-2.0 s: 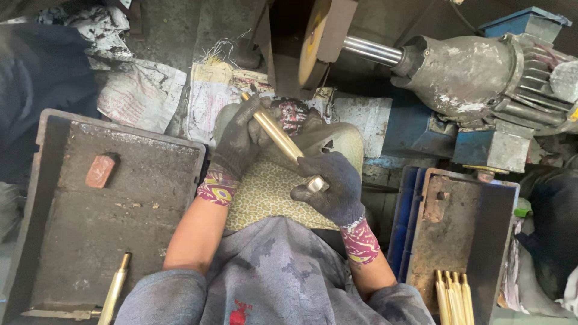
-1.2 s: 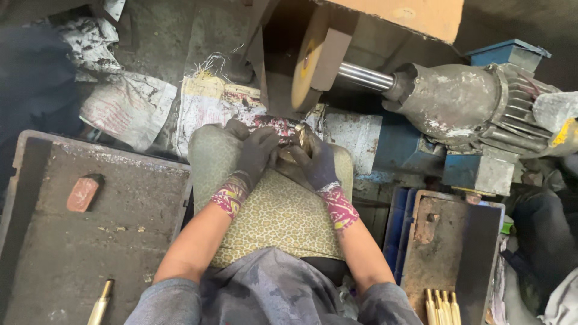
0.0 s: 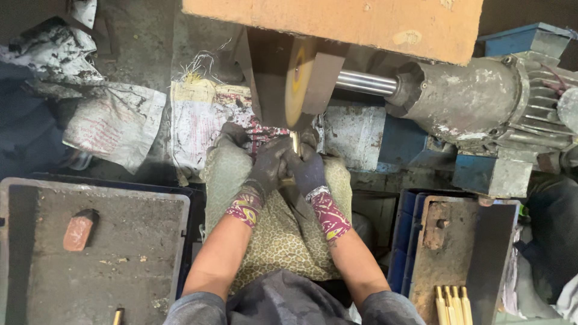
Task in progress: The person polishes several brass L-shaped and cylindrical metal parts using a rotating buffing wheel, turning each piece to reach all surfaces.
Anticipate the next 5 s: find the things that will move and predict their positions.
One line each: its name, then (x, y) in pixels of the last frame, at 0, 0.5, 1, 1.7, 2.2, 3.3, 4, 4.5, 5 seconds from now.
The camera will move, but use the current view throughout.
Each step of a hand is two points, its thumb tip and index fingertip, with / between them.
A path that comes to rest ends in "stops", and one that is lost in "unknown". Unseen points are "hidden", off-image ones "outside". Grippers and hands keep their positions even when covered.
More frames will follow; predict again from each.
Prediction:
brass L-shaped handle: (295, 144) (297, 147) (299, 161) outside outside outside (161, 249) (167, 238) (160, 257)
left hand: (288, 142)/(294, 141) (291, 144)/(295, 145) (295, 147)/(301, 156) (265, 236)/(283, 220) (247, 241)/(270, 225) (239, 289)/(213, 272) (142, 269)/(164, 250) (152, 259)/(171, 243) (163, 252)/(156, 247)
right hand: (287, 154)/(286, 156) (291, 156)/(293, 150) (292, 161)/(294, 164) (330, 298)/(338, 294) outside (353, 256)/(324, 242) (339, 253)/(322, 257) (333, 259)/(319, 259) (338, 248)/(316, 249)

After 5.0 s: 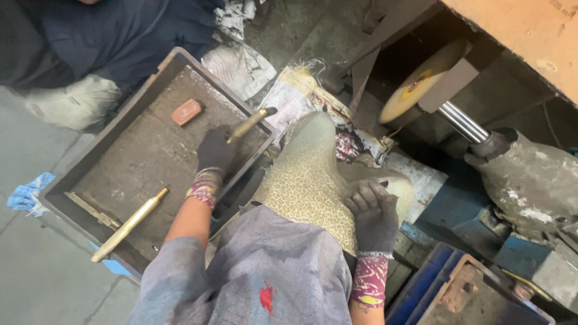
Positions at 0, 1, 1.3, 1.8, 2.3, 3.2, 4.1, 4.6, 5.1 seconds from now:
brass L-shaped handle: (247, 125) (206, 139) (245, 140) stops
left hand: (237, 136)/(231, 132) (259, 109)/(266, 97) (378, 161)/(387, 157) (359, 216)/(361, 209) (367, 213)/(368, 207) (367, 197)/(372, 191) (357, 189)/(364, 184) (354, 187)/(362, 182) (359, 197)/(371, 187)
right hand: (399, 195)/(375, 191) (392, 185)/(367, 182) (431, 193)/(421, 174) (378, 203)/(407, 193) (403, 261)/(405, 228) outside outside outside outside

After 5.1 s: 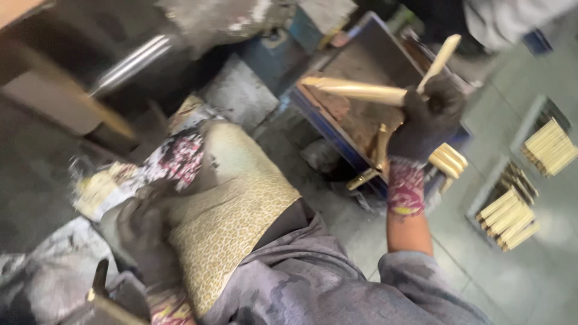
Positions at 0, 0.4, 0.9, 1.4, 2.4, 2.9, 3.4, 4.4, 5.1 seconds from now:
brass L-shaped handle: (379, 94) (189, 182) (166, 182) (167, 185) (173, 182) (176, 168) (154, 130) (143, 122) (139, 125)
left hand: (161, 211)/(147, 199) (189, 181)/(169, 166) (165, 192)/(137, 188) (189, 200)/(159, 176) (183, 198)/(162, 171) (185, 187)/(164, 163) (145, 150)/(149, 141) (145, 141)/(145, 137) (139, 142)/(141, 139)
right hand: (414, 96)/(439, 84) (191, 177)/(195, 167) (204, 195)/(201, 179) (189, 198)/(176, 174) (224, 200)/(198, 168) (205, 186)/(196, 161) (164, 135)/(155, 126) (163, 132)/(154, 121) (159, 135)/(155, 122)

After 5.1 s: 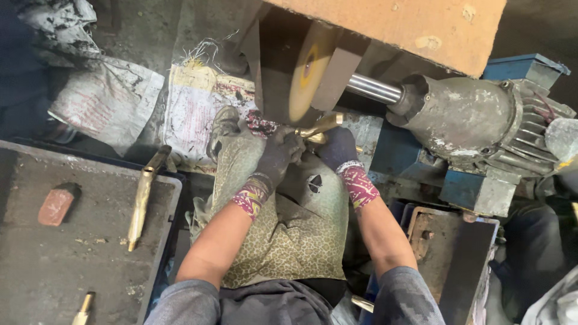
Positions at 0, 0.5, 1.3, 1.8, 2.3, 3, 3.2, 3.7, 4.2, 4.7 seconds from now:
brass L-shaped handle: (316, 132) (312, 137) (326, 160) (327, 162) (328, 159) (333, 158) (335, 157) (332, 163) (338, 195) (400, 238)
left hand: (300, 137)/(300, 135) (299, 136)/(299, 136) (295, 136)/(299, 135) (291, 140)/(295, 133) (300, 150)/(303, 138) (322, 165)/(326, 169) (321, 175)/(326, 173) (317, 156)/(324, 177) (332, 183)/(331, 191) (392, 233)/(393, 207)
right hand: (309, 144)/(314, 133) (312, 154)/(315, 140) (312, 168)/(311, 164) (305, 167)/(310, 167) (316, 164)/(312, 165) (334, 168)/(333, 169) (339, 170)/(337, 172) (336, 174)/(331, 177) (342, 188)/(336, 185) (386, 252)/(377, 235)

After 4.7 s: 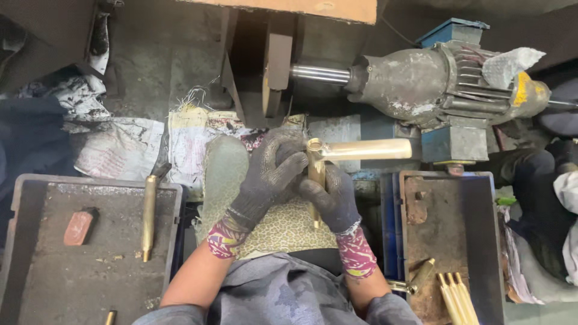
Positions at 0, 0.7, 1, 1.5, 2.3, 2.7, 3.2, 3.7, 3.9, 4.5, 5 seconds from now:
brass L-shaped handle: (317, 167) (293, 165) (276, 176) (255, 177) (219, 159) (227, 139) (235, 124) (232, 123) (232, 127) (232, 135) (233, 136)
left hand: (303, 159)/(301, 140) (263, 228)/(242, 186) (258, 224)/(244, 195) (207, 184)/(225, 196) (180, 153)/(182, 153) (195, 125)/(198, 125) (211, 106)/(214, 105) (208, 112)/(202, 122) (203, 118)/(203, 121) (196, 127)/(208, 134) (199, 133)/(212, 136)
right hand: (305, 179)/(306, 176) (296, 149)/(287, 144) (274, 161)/(261, 162) (265, 177)/(268, 175) (249, 167)/(243, 152) (275, 151)/(263, 148) (267, 138)/(260, 137) (265, 127)/(259, 132) (266, 129)/(260, 133) stops

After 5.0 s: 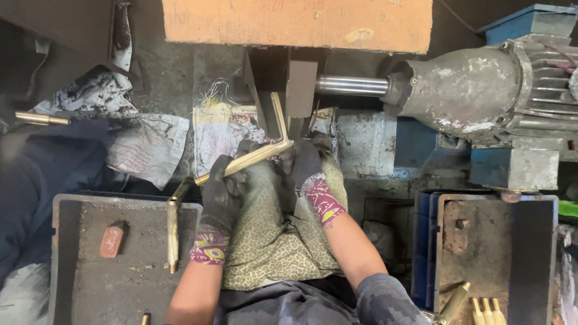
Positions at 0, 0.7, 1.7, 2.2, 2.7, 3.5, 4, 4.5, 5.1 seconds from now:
brass L-shaped handle: (257, 156) (258, 153) (249, 211) (250, 245) (285, 245) (321, 248) (312, 235) (315, 225) (265, 170)
left hand: (221, 161)/(235, 163) (237, 150)/(245, 160) (212, 238)/(208, 215) (202, 269)/(208, 236) (234, 244)/(257, 236) (305, 235)/(288, 210) (305, 228)/(297, 218) (303, 215)/(302, 206) (272, 177)/(265, 165)
right hand: (297, 143)/(288, 146) (298, 142)/(290, 146) (295, 194)/(290, 182) (289, 239)/(300, 227) (292, 274)/(292, 236) (279, 252)/(295, 207) (293, 248)/(305, 207) (373, 250)/(383, 229) (444, 258)/(453, 253)

